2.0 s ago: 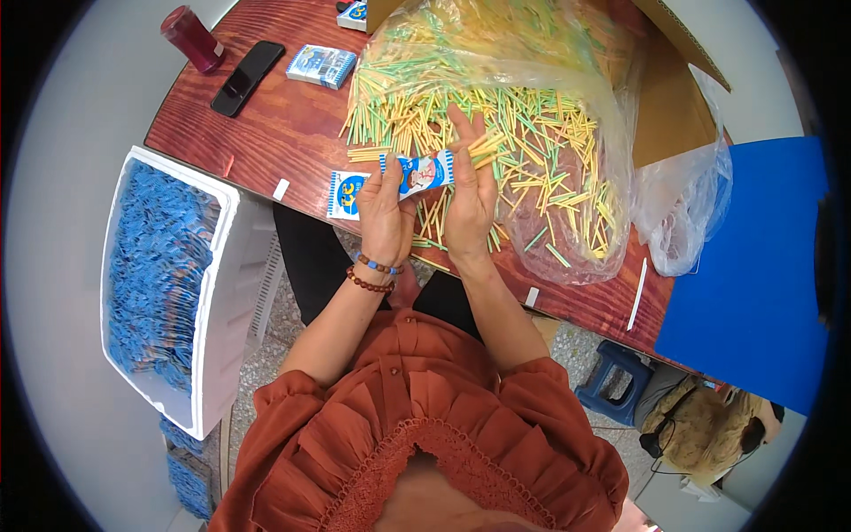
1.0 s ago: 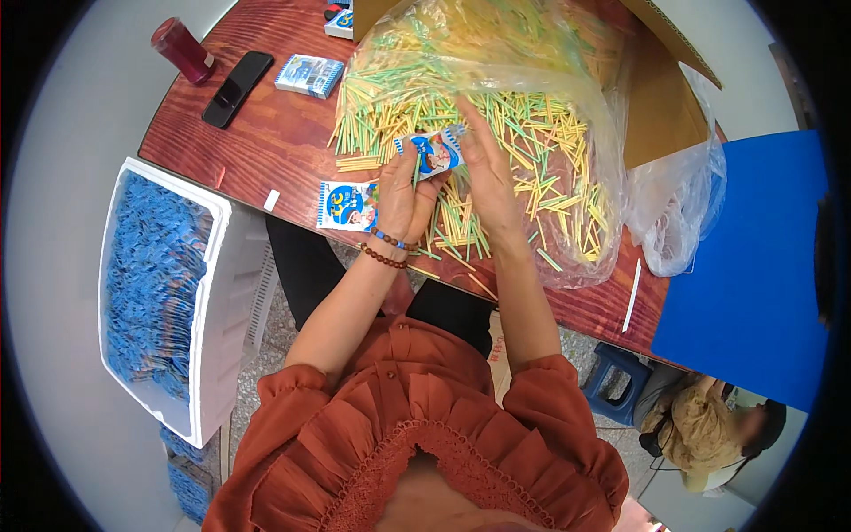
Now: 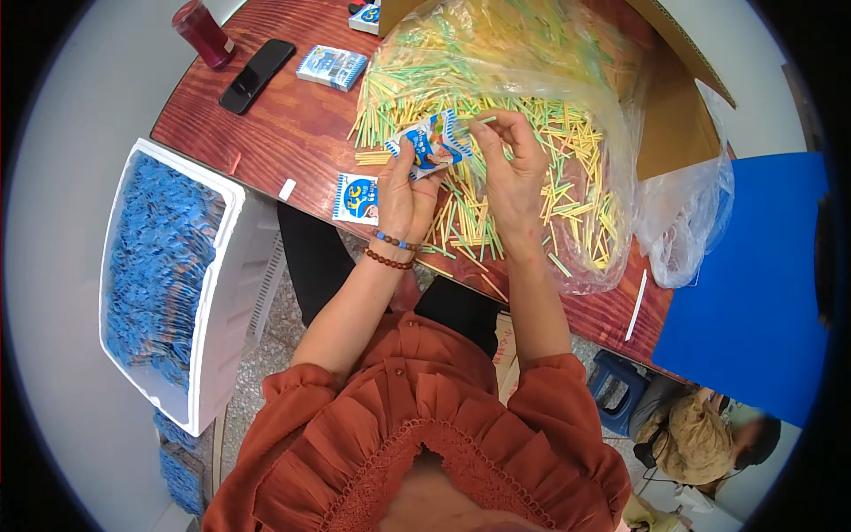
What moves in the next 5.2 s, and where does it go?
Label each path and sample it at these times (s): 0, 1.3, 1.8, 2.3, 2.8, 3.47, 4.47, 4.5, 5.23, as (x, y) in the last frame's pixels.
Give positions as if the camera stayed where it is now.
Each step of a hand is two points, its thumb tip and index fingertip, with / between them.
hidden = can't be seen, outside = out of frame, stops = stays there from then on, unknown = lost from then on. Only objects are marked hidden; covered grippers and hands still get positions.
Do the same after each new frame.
blue and white candy packet: (429, 145) (323, 81) stops
blue and white candy packet: (359, 199) (359, 199) (375, 188) (409, 182) (429, 180) (419, 190) (422, 183) (423, 184) (446, 171)
bunch of yellow and green candy sticks: hidden hidden hidden hidden hidden hidden (526, 153) (529, 153) (561, 144)
left hand: (403, 140)/(417, 131) (358, 171)/(348, 147) (363, 178)/(351, 167) (382, 167)/(387, 164) (379, 162)/(391, 168) (379, 170)/(399, 177) (383, 168)/(403, 172) (382, 168)/(401, 173) (408, 158)/(423, 166)
right hand: (481, 125)/(476, 120) (367, 73)/(375, 64) (399, 173)/(406, 171) (417, 180)/(414, 176) (437, 174)/(428, 177) (486, 164)/(486, 153) (511, 151)/(513, 147) (514, 148)/(515, 146) (557, 136)/(546, 129)

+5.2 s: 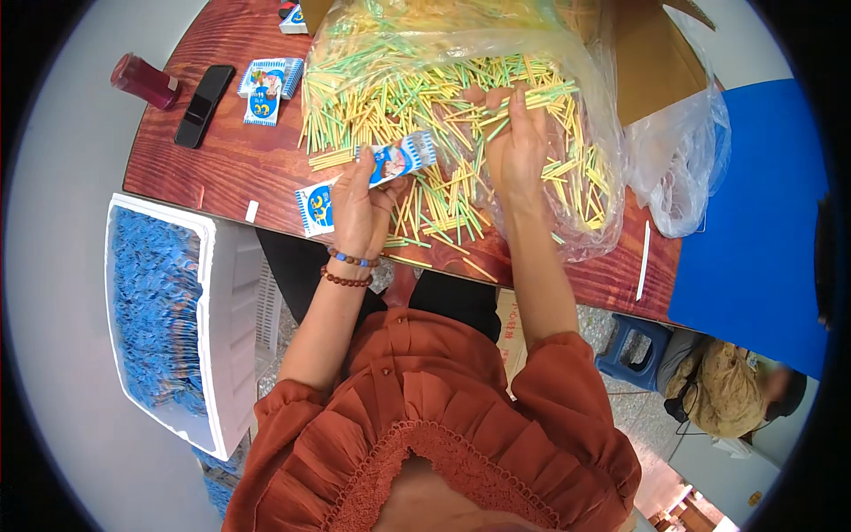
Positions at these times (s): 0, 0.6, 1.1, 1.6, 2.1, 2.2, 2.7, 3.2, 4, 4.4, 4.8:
blue and white candy packet: (396, 160) (407, 158) (414, 150) (424, 141) (418, 115) (404, 114) (347, 117) (263, 101) stops
blue and white candy packet: (319, 209) (319, 209) (319, 209) (319, 209) (319, 209) (319, 209) (319, 209) (319, 209) (285, 191) (323, 172) (377, 165)
bunch of yellow and green candy sticks: (527, 104) (506, 137) (491, 136) (459, 125) hidden hidden hidden hidden hidden hidden hidden
left hand: (364, 152)/(382, 156) (383, 148)/(405, 149) (379, 139)/(404, 138) (388, 134)/(409, 133) (383, 120)/(402, 108) (373, 122)/(390, 108) (329, 126)/(351, 109) (243, 143)/(247, 134) (285, 150)/(285, 137) (349, 147)/(355, 146) (355, 151)/(369, 154)
right hand: (520, 95)/(507, 89) (491, 122)/(474, 122) (471, 127)/(454, 112) (478, 113)/(452, 90) (438, 112)/(443, 80) (416, 121)/(430, 78) (376, 101)/(379, 99) (284, 79)/(291, 82) (363, 166)/(367, 160) (385, 157)/(383, 152) (422, 142)/(413, 145)

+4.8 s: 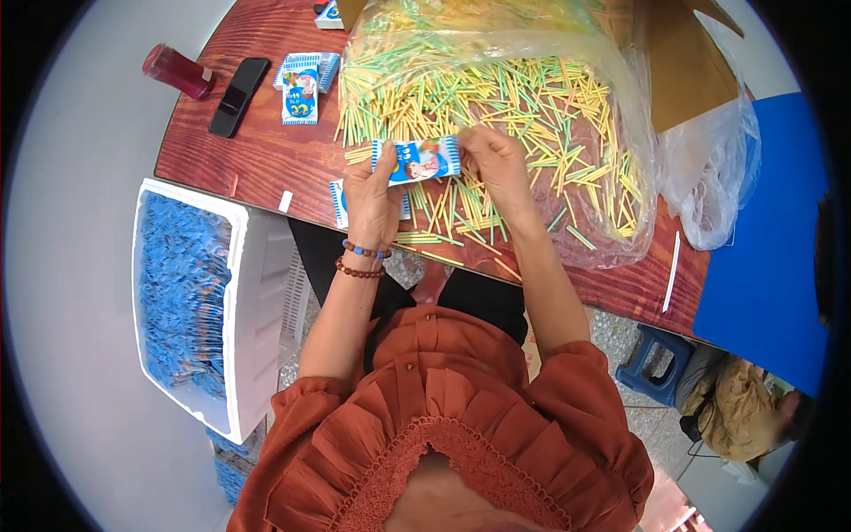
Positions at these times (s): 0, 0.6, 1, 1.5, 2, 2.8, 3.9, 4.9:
blue and white candy packet: (416, 160) (437, 165) (433, 165) (427, 162) (434, 160) (432, 154) (378, 117) (297, 106)
blue and white candy packet: (342, 203) (342, 203) (342, 203) (342, 203) (342, 203) (342, 203) (342, 203) (361, 182)
bunch of yellow and green candy sticks: hidden hidden hidden hidden (583, 82) (485, 130) hidden hidden
left hand: (390, 147)/(404, 150) (402, 149)/(421, 157) (398, 152)/(416, 157) (392, 148)/(414, 156) (402, 150)/(415, 153) (401, 144)/(425, 139) (361, 130)/(368, 116) (286, 141)/(288, 131)
right hand: (457, 140)/(448, 143) (464, 179)/(452, 167) (582, 87)/(580, 84) (571, 71)/(567, 59) (576, 79)/(565, 81) (473, 130)/(454, 107) (389, 107)/(387, 104) (397, 172)/(404, 166)

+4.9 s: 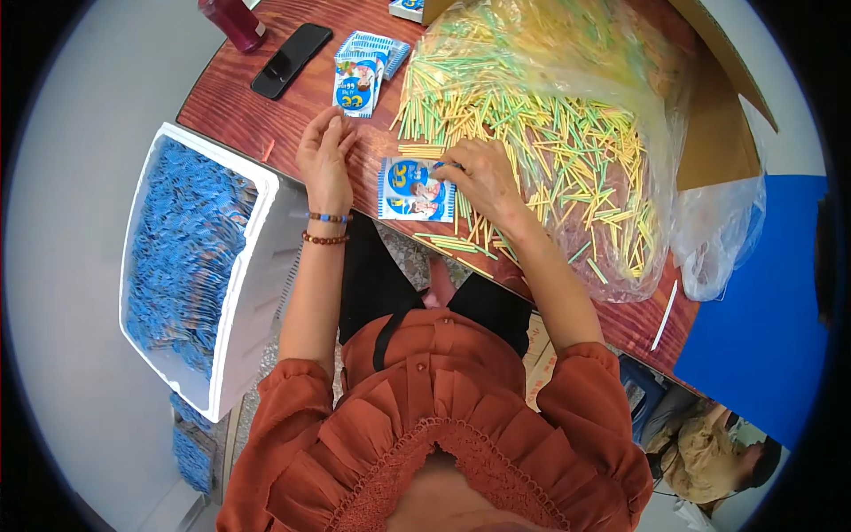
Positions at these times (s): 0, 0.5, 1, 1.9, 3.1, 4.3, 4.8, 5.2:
blue and white candy packet: (414, 178) (474, 163) (505, 168) (498, 172) (490, 165) (490, 157) (487, 146) (489, 139)
bunch of yellow and green candy sticks: hidden hidden hidden hidden (626, 132) (558, 149) (527, 131) hidden
left hand: (337, 118)/(338, 108) (459, 147)/(461, 144) (465, 145)/(477, 151) (463, 153)/(478, 167) (461, 154)/(473, 164) (462, 138)/(482, 135) (453, 130)/(472, 123) (451, 128)/(469, 120)
right hand: (442, 175)/(449, 171) (486, 161)/(485, 155) (539, 157)/(526, 156) (604, 122)/(608, 108) (619, 128)/(613, 119) (548, 142)/(530, 114) (523, 130)/(514, 94) (536, 129)/(518, 98)

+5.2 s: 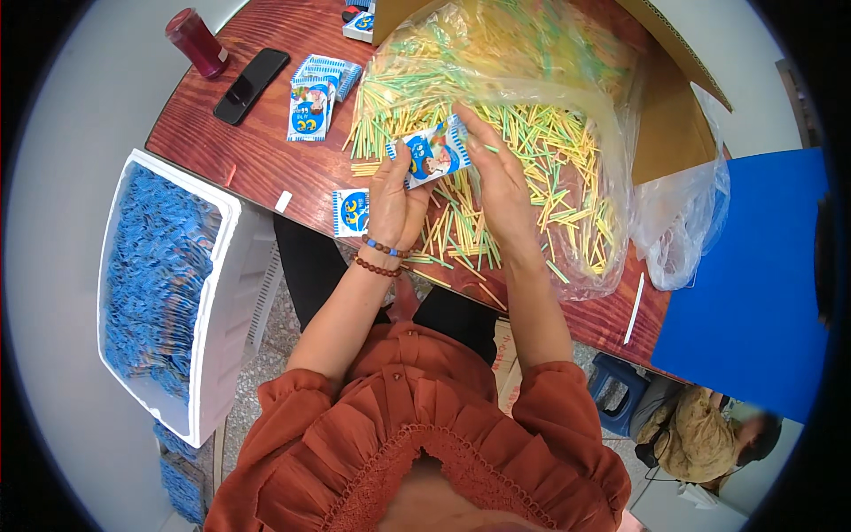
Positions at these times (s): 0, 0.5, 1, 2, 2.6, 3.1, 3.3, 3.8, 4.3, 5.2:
blue and white candy packet: (432, 152) (401, 133) (311, 112) (306, 119) stops
blue and white candy packet: (354, 213) (354, 213) (354, 213) (392, 174) (429, 176) (441, 177) (442, 173) (456, 176) (467, 189) (423, 197)
left hand: (399, 144)/(418, 135) (368, 136)/(391, 121) (270, 150)/(272, 139) (377, 167)/(373, 145) (411, 164)/(414, 160) (402, 160)/(414, 160) (405, 156)/(422, 162) (417, 158)/(432, 164) (434, 170)/(441, 182) (389, 182)/(401, 184)
right hand: (477, 138)/(460, 110) (410, 142)/(417, 122) (323, 93)/(328, 84) (415, 166)/(414, 168) (445, 176)/(442, 176) (458, 165)/(452, 170) (492, 170)/(486, 157) (477, 206)/(480, 174) (473, 205)/(466, 189) (590, 150)/(586, 141)

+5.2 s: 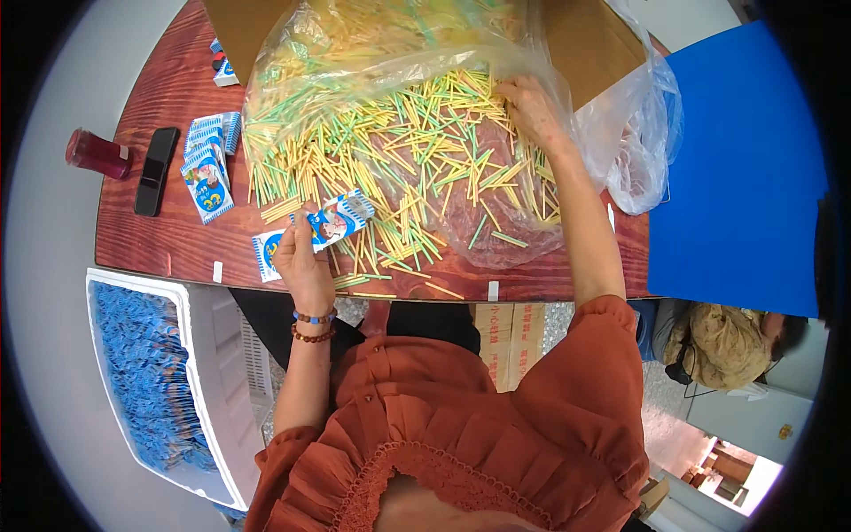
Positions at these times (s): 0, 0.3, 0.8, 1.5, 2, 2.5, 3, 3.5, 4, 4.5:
blue and white candy packet: (334, 221) (335, 217) (334, 212) (330, 204) (334, 196) (331, 197) (319, 179) (236, 200) (208, 185) (208, 185)
bunch of yellow and green candy sticks: hidden hidden hidden (492, 74) (396, 149) (379, 164) (335, 153) hidden hidden hidden
left hand: (299, 217)/(313, 214) (299, 215)/(314, 208) (298, 211)/(311, 208) (299, 207)/(316, 206) (299, 201)/(318, 200) (299, 197)/(316, 191) (295, 187)/(314, 170) (229, 213)/(232, 199) (205, 218)/(196, 213) (231, 220)/(226, 205)
right hand: (506, 96)/(500, 89) (476, 77)/(475, 69) (487, 80)/(483, 70) (489, 75)/(479, 83) (382, 147)/(339, 136) (369, 166)/(370, 129) (351, 166)/(345, 135) (253, 184)/(258, 185) (243, 168)/(252, 158) (305, 215)/(314, 206)

